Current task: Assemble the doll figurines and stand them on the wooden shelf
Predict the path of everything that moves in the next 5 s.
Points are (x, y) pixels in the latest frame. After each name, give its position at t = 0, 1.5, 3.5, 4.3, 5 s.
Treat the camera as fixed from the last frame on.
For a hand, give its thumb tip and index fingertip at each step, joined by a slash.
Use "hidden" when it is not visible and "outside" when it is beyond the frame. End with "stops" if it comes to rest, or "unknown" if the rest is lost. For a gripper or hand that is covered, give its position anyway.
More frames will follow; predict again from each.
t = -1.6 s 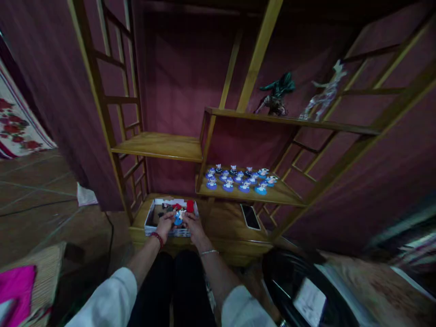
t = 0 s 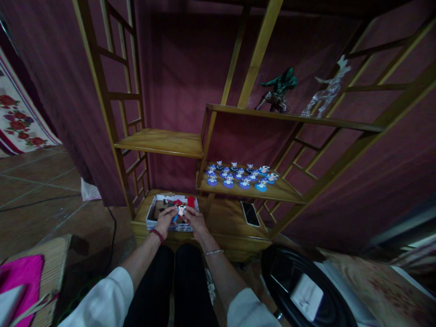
left hand: (179, 210)/(178, 208) (178, 218)/(179, 211) (180, 220)/(177, 211) (180, 223)/(178, 211) (180, 225)/(178, 213)

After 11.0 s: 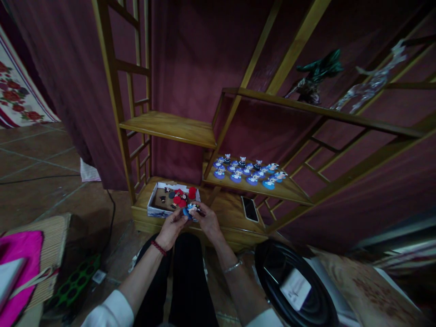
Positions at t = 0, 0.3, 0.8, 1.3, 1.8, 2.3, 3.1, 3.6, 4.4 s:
small doll figurine with a light blue base: (190, 210) (190, 210) (189, 210) (190, 210) (192, 211) (197, 212) (208, 220) stops
left hand: (188, 218)/(189, 207) (188, 218)/(188, 207) (188, 218)/(188, 208) (189, 220)/(187, 208) (191, 220)/(188, 208) (196, 223)/(193, 211) (208, 229)/(205, 217) stops
right hand: (192, 212)/(191, 204) (191, 212)/(191, 204) (190, 213)/(189, 205) (190, 213)/(190, 205) (192, 212)/(193, 206) (196, 213)/(199, 208) (208, 220)/(210, 215) stops

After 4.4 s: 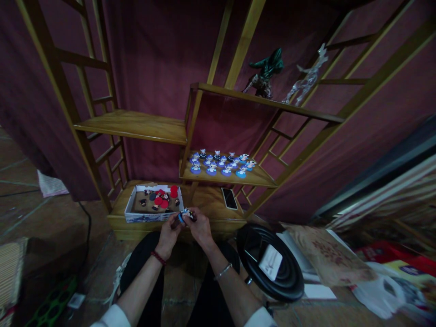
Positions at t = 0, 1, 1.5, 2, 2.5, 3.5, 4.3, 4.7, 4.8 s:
small doll figurine with a light blue base: (185, 215) (184, 213) (185, 212) (182, 211) (178, 208) (179, 204) (184, 202) stops
left hand: (185, 224)/(183, 214) (184, 221)/(182, 212) (186, 219)/(184, 210) (182, 219)/(183, 210) (178, 215)/(178, 205) (178, 210)/(176, 201) (183, 208)/(182, 200) stops
right hand: (186, 216)/(186, 211) (184, 216)/(184, 209) (185, 214)/(184, 206) (182, 212)/(181, 205) (180, 211)/(178, 202) (180, 207)/(178, 195) (184, 205)/(183, 198) stops

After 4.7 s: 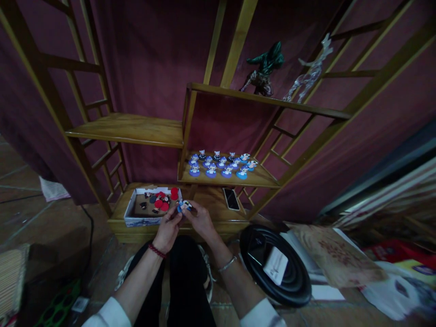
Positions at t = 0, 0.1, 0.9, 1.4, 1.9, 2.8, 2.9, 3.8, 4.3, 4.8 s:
small doll figurine with a light blue base: (183, 207) (183, 207) (183, 210) (185, 213) (185, 213) (193, 211) (195, 211) (204, 210) (208, 210) (217, 209)
left hand: (182, 213)/(182, 204) (183, 214)/(181, 205) (184, 217)/(182, 208) (186, 219)/(186, 212) (187, 219)/(185, 211) (197, 217)/(194, 208) (198, 217)/(196, 209) (206, 216)/(204, 206) unknown
right hand: (184, 210)/(183, 202) (184, 211)/(183, 202) (183, 215)/(181, 205) (185, 217)/(182, 210) (185, 216)/(184, 208) (194, 216)/(194, 206) (196, 215)/(195, 206) (205, 214)/(204, 205) (209, 217)/(208, 205) (217, 217)/(215, 207)

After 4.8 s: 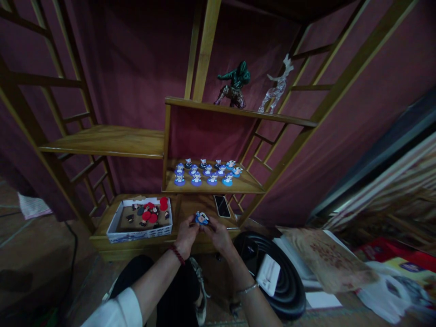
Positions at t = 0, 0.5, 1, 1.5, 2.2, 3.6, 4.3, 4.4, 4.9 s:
small doll figurine with a light blue base: (202, 219) (210, 217) (225, 212) (239, 208) (247, 203) (259, 192) (257, 186) (256, 186) (254, 183)
right hand: (201, 227)/(200, 216) (209, 225)/(209, 213) (225, 220)/(223, 209) (240, 216)/(236, 205) (249, 211)/(245, 201) (261, 198)/(255, 190) (258, 192)/(254, 185) (258, 192)/(253, 185) (256, 189)/(252, 183)

